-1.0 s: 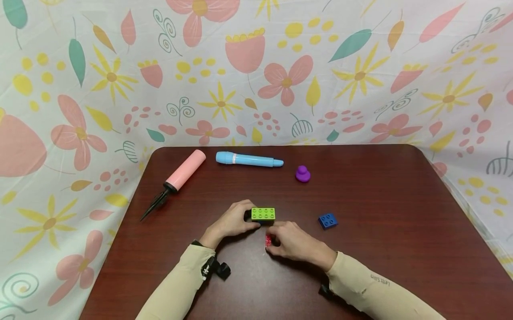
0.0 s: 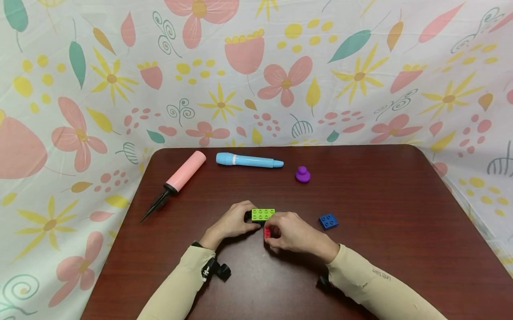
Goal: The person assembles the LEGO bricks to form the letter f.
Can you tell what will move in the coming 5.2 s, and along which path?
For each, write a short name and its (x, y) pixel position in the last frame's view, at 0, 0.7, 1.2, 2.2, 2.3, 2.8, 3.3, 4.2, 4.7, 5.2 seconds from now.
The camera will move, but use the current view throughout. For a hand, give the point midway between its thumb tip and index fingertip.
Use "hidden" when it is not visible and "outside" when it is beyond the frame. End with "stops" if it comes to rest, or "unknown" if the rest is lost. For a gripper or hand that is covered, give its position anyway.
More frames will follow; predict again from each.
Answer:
small red LEGO brick: (267, 232) (265, 225) (264, 220) (262, 213) stops
right hand: (273, 235) (271, 228) (270, 222) (267, 214) stops

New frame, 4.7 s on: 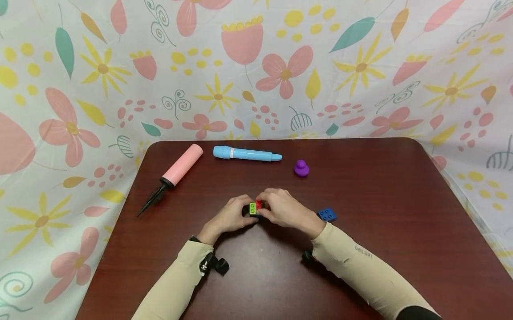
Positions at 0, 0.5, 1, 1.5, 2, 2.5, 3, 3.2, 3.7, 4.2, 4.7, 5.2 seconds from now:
right hand: (265, 207) (265, 208) (266, 210) (266, 210) (265, 209) (267, 207) (277, 206) (282, 206) (294, 208) (307, 208) (317, 209) (324, 211)

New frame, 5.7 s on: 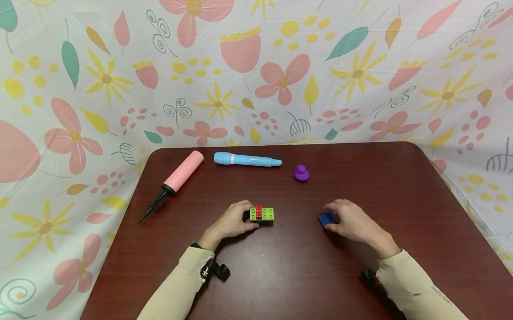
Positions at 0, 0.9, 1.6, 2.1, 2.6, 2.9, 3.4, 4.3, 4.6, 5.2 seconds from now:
square blue LEGO brick: (328, 219) (326, 219) (315, 215) (308, 213) (297, 212) (292, 210) (282, 208) (271, 209) (269, 209) (267, 208)
right hand: (333, 217) (333, 219) (323, 215) (315, 213) (304, 213) (299, 212) (288, 210) (278, 211) (276, 212) (273, 211)

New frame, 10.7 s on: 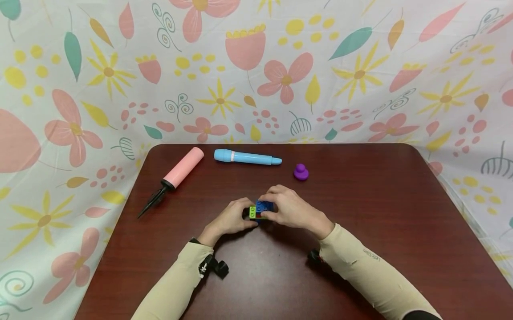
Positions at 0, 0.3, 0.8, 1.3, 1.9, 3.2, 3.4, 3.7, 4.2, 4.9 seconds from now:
lime green LEGO plate with blue stem: (253, 212) (253, 212) (262, 212) (264, 211) stops
right hand: (268, 209) (269, 207) (271, 202) (274, 198) stops

